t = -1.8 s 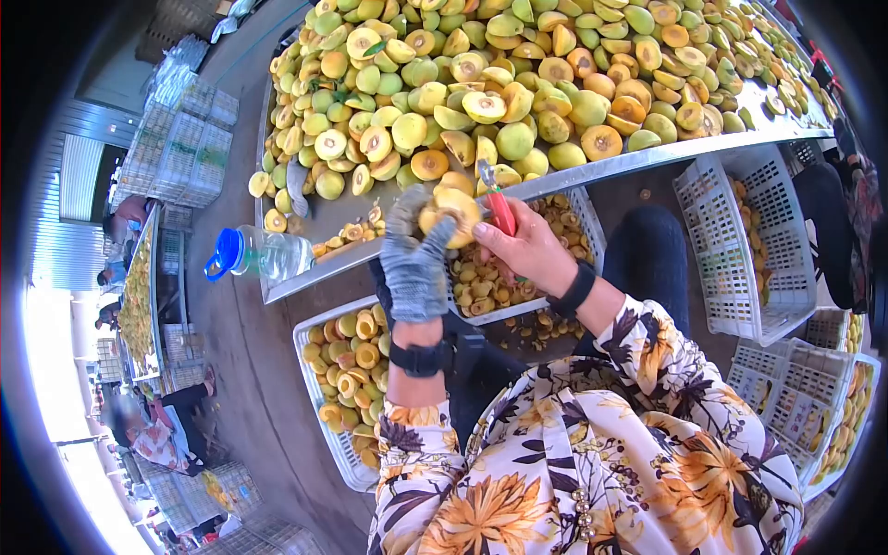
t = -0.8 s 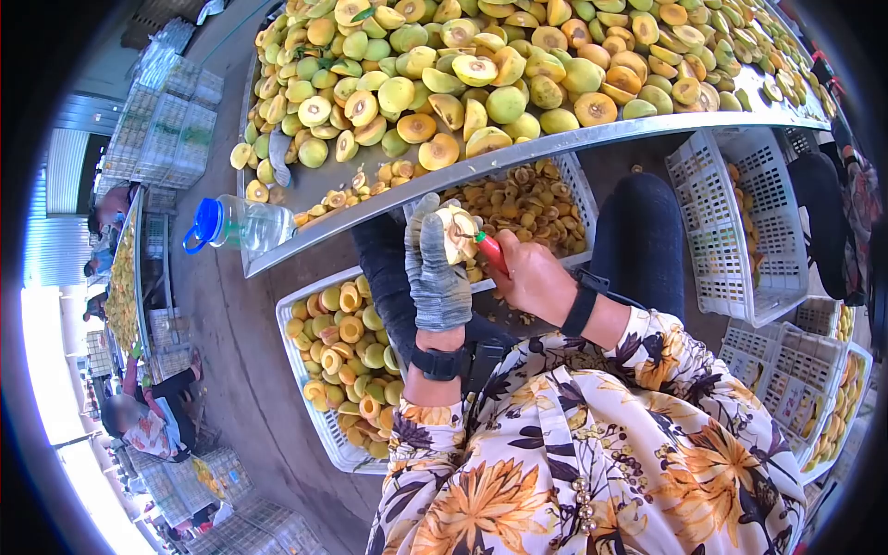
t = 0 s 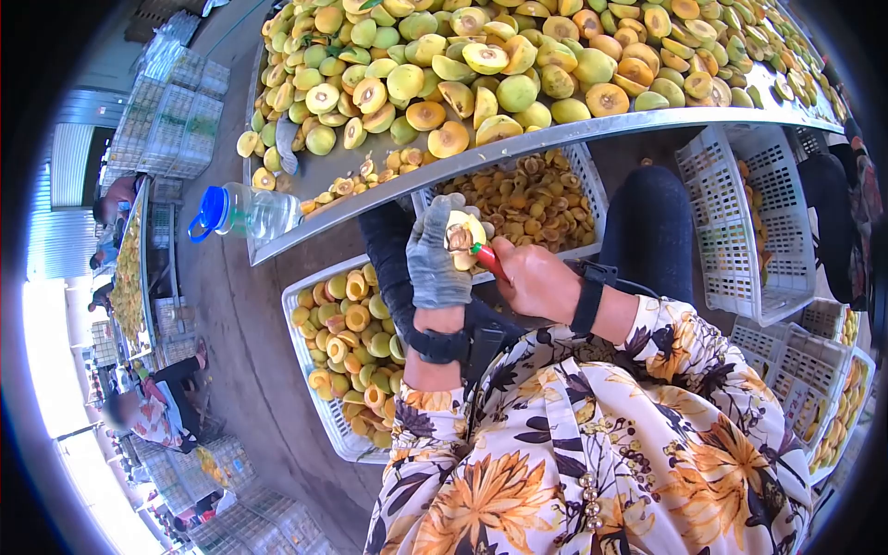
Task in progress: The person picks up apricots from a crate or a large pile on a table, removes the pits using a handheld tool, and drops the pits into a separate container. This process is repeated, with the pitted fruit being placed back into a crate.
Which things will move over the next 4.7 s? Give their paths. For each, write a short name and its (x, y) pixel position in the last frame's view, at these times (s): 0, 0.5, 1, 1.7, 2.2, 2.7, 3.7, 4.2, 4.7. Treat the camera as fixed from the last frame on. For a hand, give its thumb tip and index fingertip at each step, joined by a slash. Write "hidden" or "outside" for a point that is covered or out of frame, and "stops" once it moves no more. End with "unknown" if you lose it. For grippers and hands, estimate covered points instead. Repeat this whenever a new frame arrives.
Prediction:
red-handled pitting tool: (487, 259) (487, 273) (479, 265) (495, 243) (540, 217) (478, 229) (490, 279) (510, 251) (526, 245)
orange apricot half: (448, 139) (448, 139) (448, 139) (448, 139) (439, 137) (463, 256) (472, 254) (368, 315) hidden
left hand: (439, 205)/(456, 199) (457, 216)/(475, 215) (426, 199)/(448, 197) (359, 211)/(344, 203) (449, 142)/(422, 125) (441, 234)/(453, 222) (466, 226)/(477, 225) (367, 299)/(348, 289) (412, 110)/(384, 111)
right hand: (503, 278)/(502, 260) (497, 307)/(498, 305) (483, 305)/(472, 301) (506, 260)/(507, 228) (538, 237)/(546, 187) (479, 257)/(478, 226) (496, 303)/(496, 291) (517, 279)/(513, 269) (533, 262)/(537, 246)

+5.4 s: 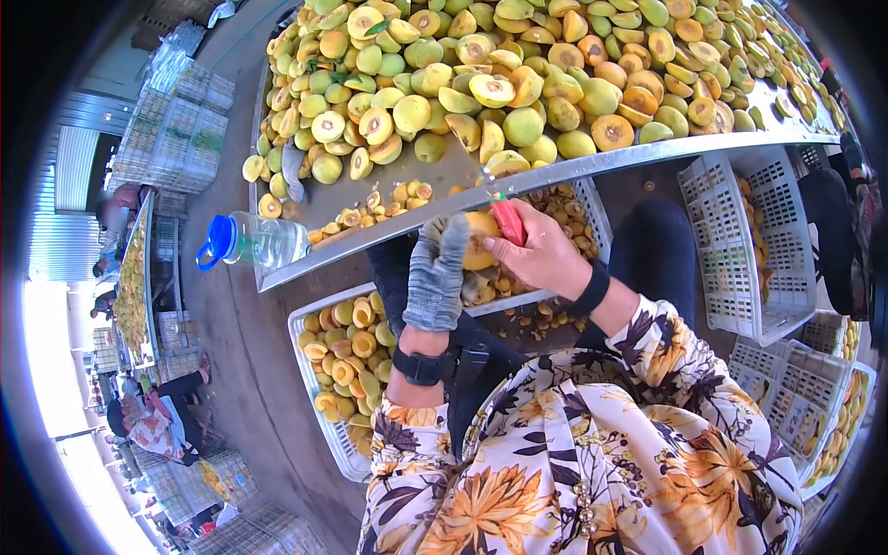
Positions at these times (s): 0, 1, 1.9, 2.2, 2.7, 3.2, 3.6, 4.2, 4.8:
red-handled pitting tool: (505, 218) (499, 304) (478, 293) (489, 300) (490, 307) (486, 320) (479, 331) (496, 285) (522, 267)
orange apricot half: (477, 240) (472, 276) (443, 273) (459, 280) (461, 285) (466, 289) (462, 297) hidden hidden
left hand: (461, 224)/(469, 225) (449, 249)/(473, 245) (394, 258)/(436, 246) (410, 258)/(453, 249) (419, 250)/(469, 253) (444, 260)/(464, 263) (444, 269)/(465, 273) (338, 321)/(321, 313) (368, 169)/(361, 161)
right hand: (482, 245)/(490, 211) (511, 324)/(514, 304) (474, 308)/(490, 290) (495, 319)/(503, 303) (495, 331)/(497, 319) (490, 354)/(490, 348) (483, 367)/(481, 364) (514, 292)/(515, 277) (523, 290)/(523, 258)

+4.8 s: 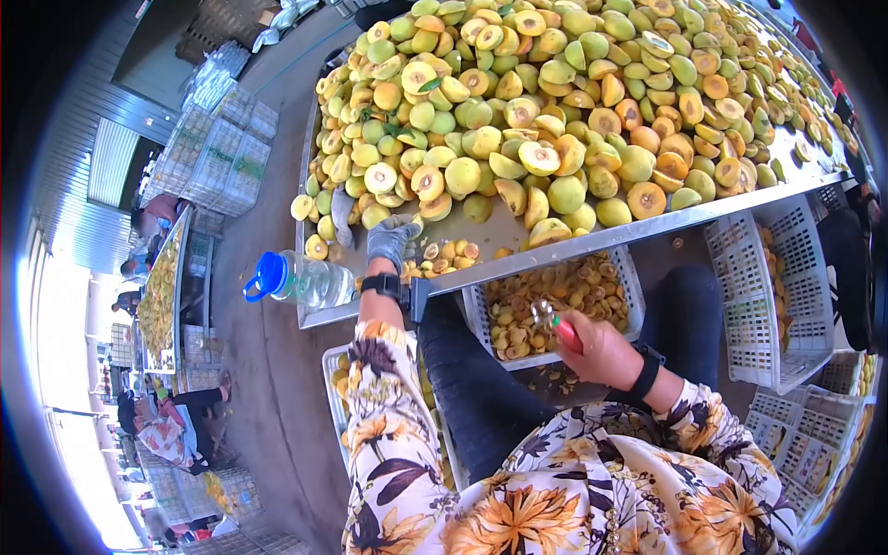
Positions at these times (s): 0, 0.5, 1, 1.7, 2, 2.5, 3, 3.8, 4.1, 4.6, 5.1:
red-handled pitting tool: (562, 330) (540, 290) (519, 351) (515, 367) (512, 374) (524, 369) (540, 343) (558, 273) (532, 326) (545, 354) (541, 364)
yellow apricot half: (412, 222) (501, 311) (493, 341) (495, 357) (498, 356) (459, 351) hidden hidden hidden hidden hidden
yellow apricot half: (436, 207) (436, 207) (436, 207) (436, 207) (436, 207) (436, 207) (436, 207) (521, 289) (517, 348) (515, 331) (518, 340)
left hand: (419, 225)/(411, 216) (508, 346)/(480, 275) (454, 315)/(483, 297) (467, 320)/(505, 318) (470, 319)/(499, 321) (423, 323)/(453, 317) (401, 298)/(369, 282) (541, 311)/(498, 261) (500, 321)/(527, 328) (499, 328)/(504, 308) (509, 321)/(519, 311)
right hand: (562, 351)/(564, 322) (512, 310)/(515, 300) (521, 371)/(531, 357) (524, 384)/(526, 372) (515, 400)/(517, 395) (526, 406)/(512, 400) (541, 370)/(548, 365) (540, 287)/(539, 291) (527, 359)/(526, 330) (548, 373)/(558, 356) (551, 382)/(550, 363)

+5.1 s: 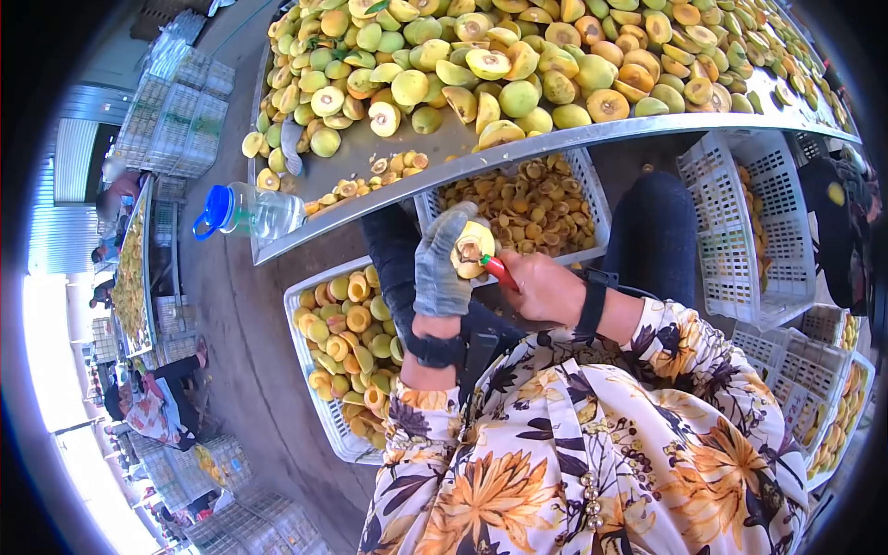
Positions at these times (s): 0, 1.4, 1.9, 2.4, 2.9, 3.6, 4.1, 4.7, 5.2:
red-handled pitting tool: (495, 269) (473, 281) (510, 246) (531, 258) (469, 226) (487, 267) (496, 258) (491, 272) (480, 279)
yellow apricot half: (384, 118) (384, 118) (384, 118) (390, 103) (415, 186) (461, 247) (477, 228) (465, 254) (460, 253)
left hand: (455, 219)/(467, 210) (435, 216)/(458, 225) (350, 315)/(338, 315) (398, 124)/(377, 96) (397, 179)/(417, 177) (441, 209)/(469, 218) (447, 213)/(461, 201) (450, 216)/(465, 220) (456, 220)/(473, 225)
right hand: (508, 290)/(506, 268) (476, 316)/(467, 313) (522, 264)/(526, 245) (532, 278)/(536, 254) (477, 243)/(477, 213) (505, 285)/(503, 269) (508, 279)/(511, 260) (503, 290)/(500, 273) (484, 319)/(479, 314)

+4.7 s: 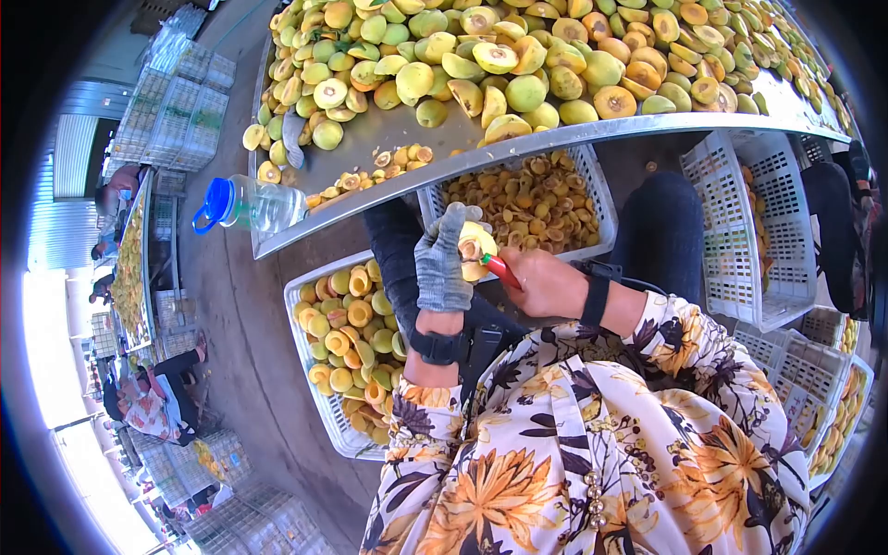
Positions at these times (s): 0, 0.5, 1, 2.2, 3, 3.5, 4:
red-handled pitting tool: (497, 268) (487, 275) (513, 234) (487, 237) (495, 257) (490, 268) (513, 246)
yellow apricot half: (475, 250) (473, 248) (371, 307) hidden hidden hidden hidden
yellow-green apricot half: (415, 80) (415, 80) (415, 80) (441, 215) (466, 233) (473, 238) hidden
left hand: (457, 211)/(472, 215) (463, 215)/(480, 220) (381, 293)/(357, 278) (395, 182)/(445, 184) (428, 183)/(482, 204) (445, 190)/(479, 218) (357, 279)/(356, 279)
right hand: (509, 286)/(506, 269) (490, 316)/(485, 311) (516, 267)/(511, 256) (496, 257)/(501, 237) (507, 280)/(507, 265) (495, 306)/(489, 301) (531, 261)/(525, 257)

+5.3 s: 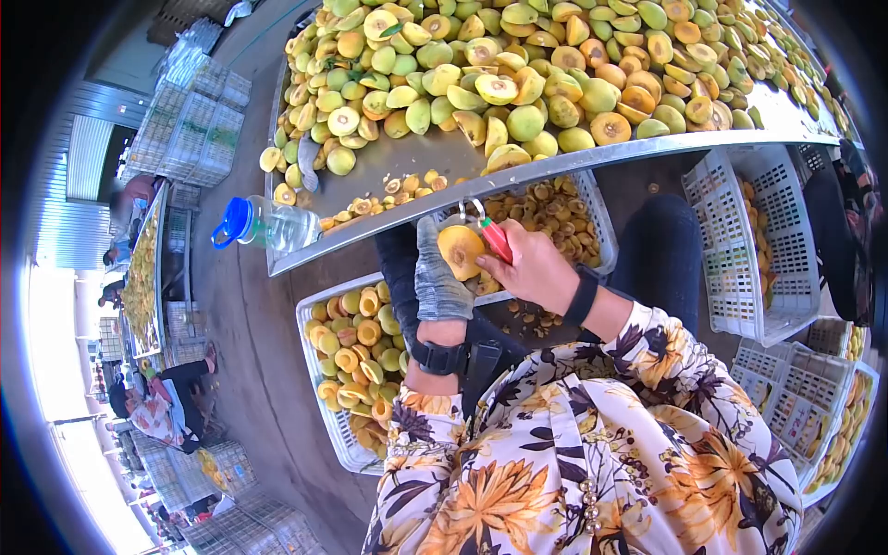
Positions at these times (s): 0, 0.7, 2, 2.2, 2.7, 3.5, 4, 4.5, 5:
red-handled pitting tool: (493, 236) (496, 287) (523, 265) (516, 257) (546, 237) (502, 251) (504, 278) (487, 279) (484, 269)
orange apricot half: (461, 251) (477, 259) (385, 320) hidden hidden hidden hidden hidden hidden
yellow apricot half: (402, 96) (402, 96) (402, 96) (402, 96) (407, 97) (471, 232) (481, 256) (469, 247) (472, 237)
left hand: (423, 223)/(458, 217) (450, 221)/(472, 226) (377, 300)/(371, 297) (354, 273)/(339, 267) (431, 125)/(415, 106) (433, 213)/(451, 211) (467, 199)/(497, 222) (447, 232)/(452, 222) (454, 210)/(462, 209)
right hand: (486, 259)/(498, 242) (507, 304)/(509, 287) (531, 274)/(528, 265) (524, 270)/(532, 264) (550, 253)/(555, 239) (509, 267)/(517, 251) (517, 293)/(516, 274) (490, 304)/(491, 292) (485, 296)/(484, 289)

